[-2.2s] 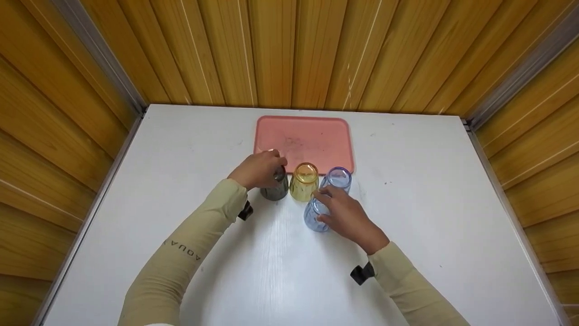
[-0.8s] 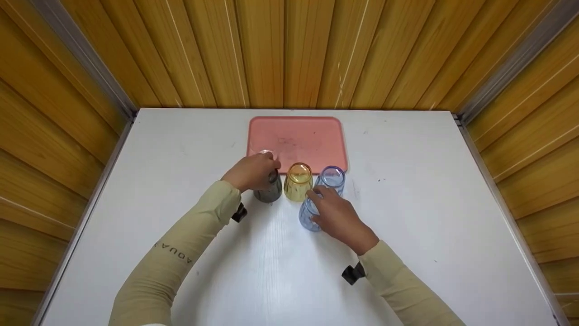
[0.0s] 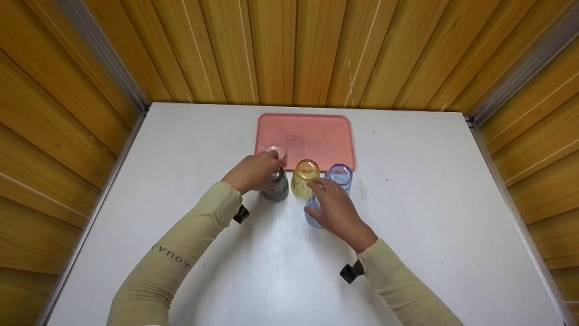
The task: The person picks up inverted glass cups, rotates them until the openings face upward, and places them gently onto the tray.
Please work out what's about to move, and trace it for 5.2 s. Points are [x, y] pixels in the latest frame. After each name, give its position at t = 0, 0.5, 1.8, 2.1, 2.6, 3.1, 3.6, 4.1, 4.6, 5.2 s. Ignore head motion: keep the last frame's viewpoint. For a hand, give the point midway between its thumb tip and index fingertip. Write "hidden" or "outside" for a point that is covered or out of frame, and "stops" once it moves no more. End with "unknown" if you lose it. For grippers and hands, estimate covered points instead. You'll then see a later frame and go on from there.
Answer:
smoky gray glass cup: [275, 185] [276, 187] [286, 187] [288, 186] [292, 188] [295, 188] stops
left hand: [284, 180] [282, 182] [293, 183] [293, 183] [296, 184] [299, 185] [301, 187] stops
right hand: [310, 199] [302, 196] [297, 196] [298, 193] [299, 191] [302, 191] stops

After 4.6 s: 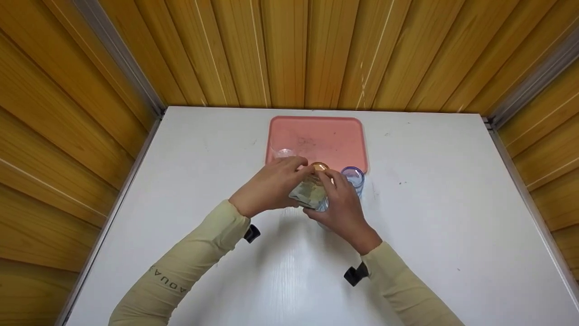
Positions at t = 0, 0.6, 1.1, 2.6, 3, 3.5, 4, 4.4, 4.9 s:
left hand: [312, 192] [310, 193] [308, 193] [310, 189] [317, 191] [320, 193] [324, 194] [326, 192] [322, 190]
right hand: [314, 194] [314, 194] [314, 194] [322, 184] [320, 184] [319, 184] [319, 184] [319, 183] [320, 179]

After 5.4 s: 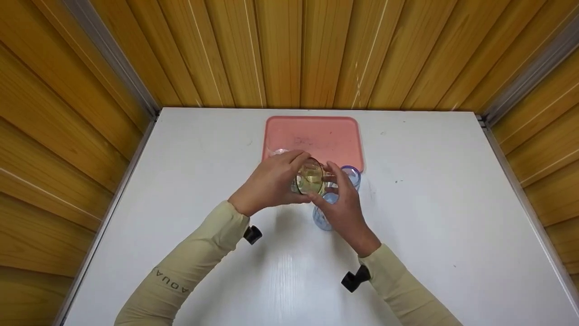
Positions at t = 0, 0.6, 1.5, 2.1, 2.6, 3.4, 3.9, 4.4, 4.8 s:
smoky gray glass cup: [308, 177] [307, 166] [316, 171] [314, 173] [311, 178] [310, 178] [304, 169] [295, 159] [290, 151]
left hand: [317, 182] [316, 169] [326, 172] [324, 174] [322, 184] [323, 189] [314, 176] [307, 165] [301, 156]
right hand: [321, 179] [316, 186] [318, 181] [320, 181] [316, 184] [317, 184] [319, 188] [324, 202] [327, 207]

